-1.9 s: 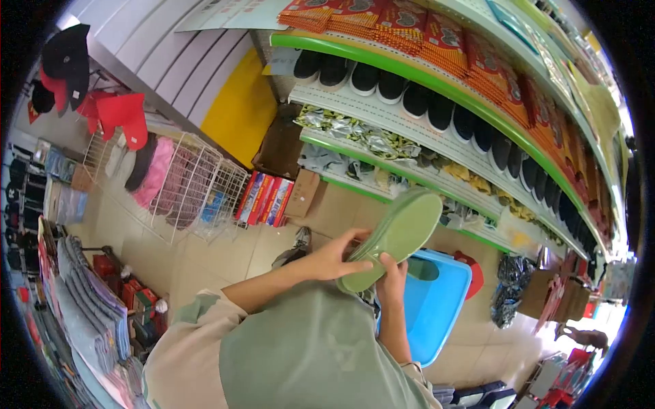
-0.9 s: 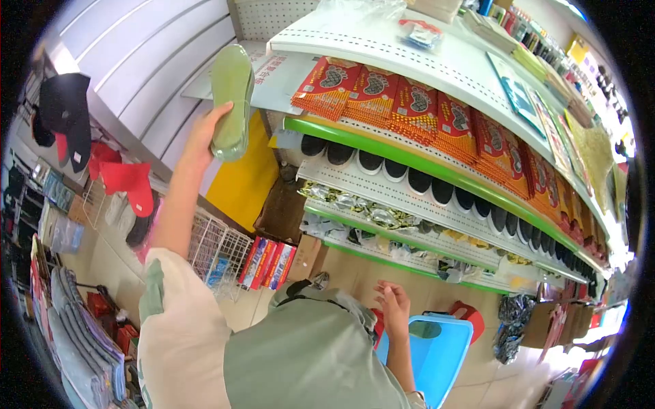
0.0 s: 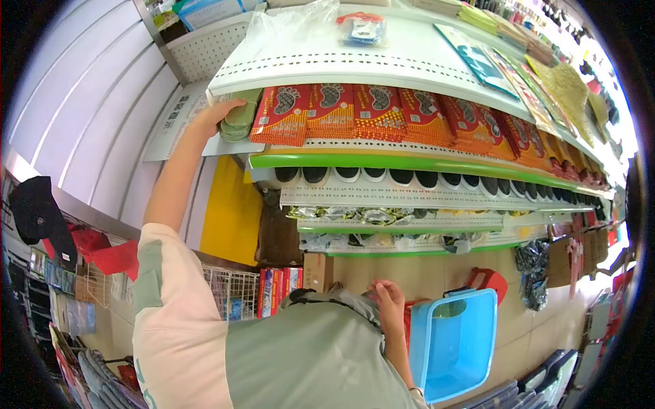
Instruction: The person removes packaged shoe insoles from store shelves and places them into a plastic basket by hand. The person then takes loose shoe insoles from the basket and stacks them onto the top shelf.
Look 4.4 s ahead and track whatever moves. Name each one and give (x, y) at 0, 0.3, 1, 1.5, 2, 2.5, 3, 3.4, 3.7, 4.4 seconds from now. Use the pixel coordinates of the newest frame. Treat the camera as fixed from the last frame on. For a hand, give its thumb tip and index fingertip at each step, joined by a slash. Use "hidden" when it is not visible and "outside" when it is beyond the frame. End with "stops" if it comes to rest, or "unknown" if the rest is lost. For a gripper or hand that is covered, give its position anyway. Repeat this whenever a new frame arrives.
left hand: (245, 100)/(242, 99) (237, 105)/(232, 104) (253, 110)/(250, 82) (252, 114)/(250, 85) (251, 110)/(245, 81) (252, 105)/(247, 77) (229, 121)/(228, 115) (371, 265)/(371, 266) (395, 311)/(395, 311) (406, 341)/(404, 340)
right hand: (380, 286)/(377, 283) (375, 281)/(373, 278) (369, 278)/(366, 276) (366, 279)/(364, 277) (367, 277)/(364, 276) (367, 281)/(365, 280) (398, 292)/(394, 293) (445, 318)/(442, 317) (449, 318)/(445, 319) (444, 308)/(440, 310)

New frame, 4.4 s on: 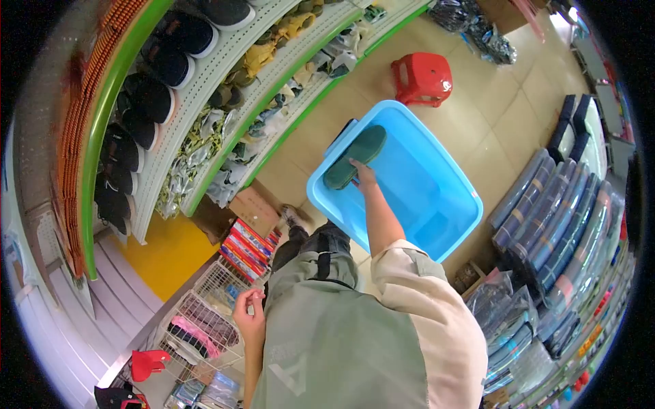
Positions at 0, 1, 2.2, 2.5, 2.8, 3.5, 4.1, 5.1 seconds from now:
dark green insole stack: (356, 158) (352, 183) (173, 326) (155, 336) (119, 334) (67, 285) (64, 289) (68, 294)
left hand: (256, 294)/(257, 292) (286, 277)/(259, 253) (213, 350)/(199, 316) (198, 354)/(185, 327) (149, 348)/(137, 337) (76, 286)/(67, 289) (79, 286)/(67, 288) (86, 300)/(80, 309)
right hand: (351, 161)/(354, 162) (343, 203)/(350, 186) (160, 337)/(138, 296) (145, 357)/(124, 311) (135, 338)/(126, 303) (121, 289)/(121, 268) (132, 279)/(129, 269) (179, 306)/(177, 294)

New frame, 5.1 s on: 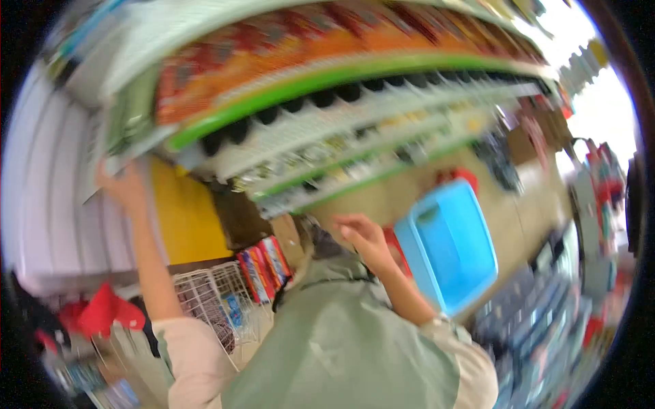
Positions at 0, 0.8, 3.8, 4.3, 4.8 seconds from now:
olive green insole stack: (428, 215) (428, 215) (425, 212) (440, 214) (447, 214)
left hand: (129, 156)/(105, 156) (332, 263)/(328, 260) unknown
right hand: (345, 229)/(340, 220) (436, 236)/(433, 235) (420, 214)/(414, 221) (438, 220)/(432, 220) (445, 232)/(437, 227)

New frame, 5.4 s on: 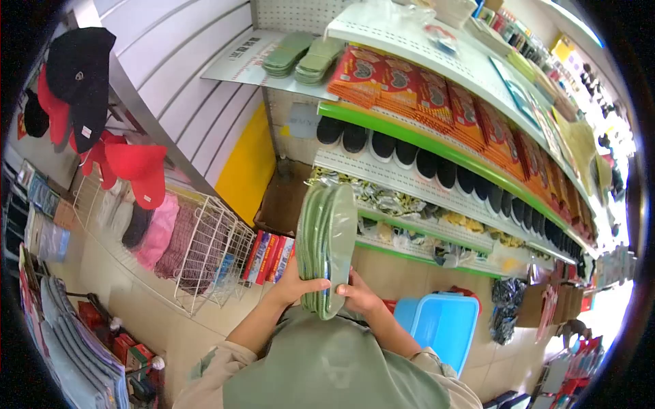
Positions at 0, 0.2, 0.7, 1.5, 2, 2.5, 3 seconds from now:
olive green insole stack: (327, 248) (302, 225) (194, 54) (245, 44) (246, 53) stops
left hand: (328, 283)/(327, 250) (313, 267)/(313, 228) (227, 44)/(236, 36) (257, 45)/(245, 29) (260, 53)/(241, 34) (263, 31)/(243, 16) (273, 276)/(274, 274)
right hand: (336, 290)/(325, 266) (327, 269)/(312, 251) (380, 188)/(361, 185) (410, 199)/(397, 197) (405, 190)/(394, 190) (399, 201)/(386, 201) (357, 240)/(347, 241)

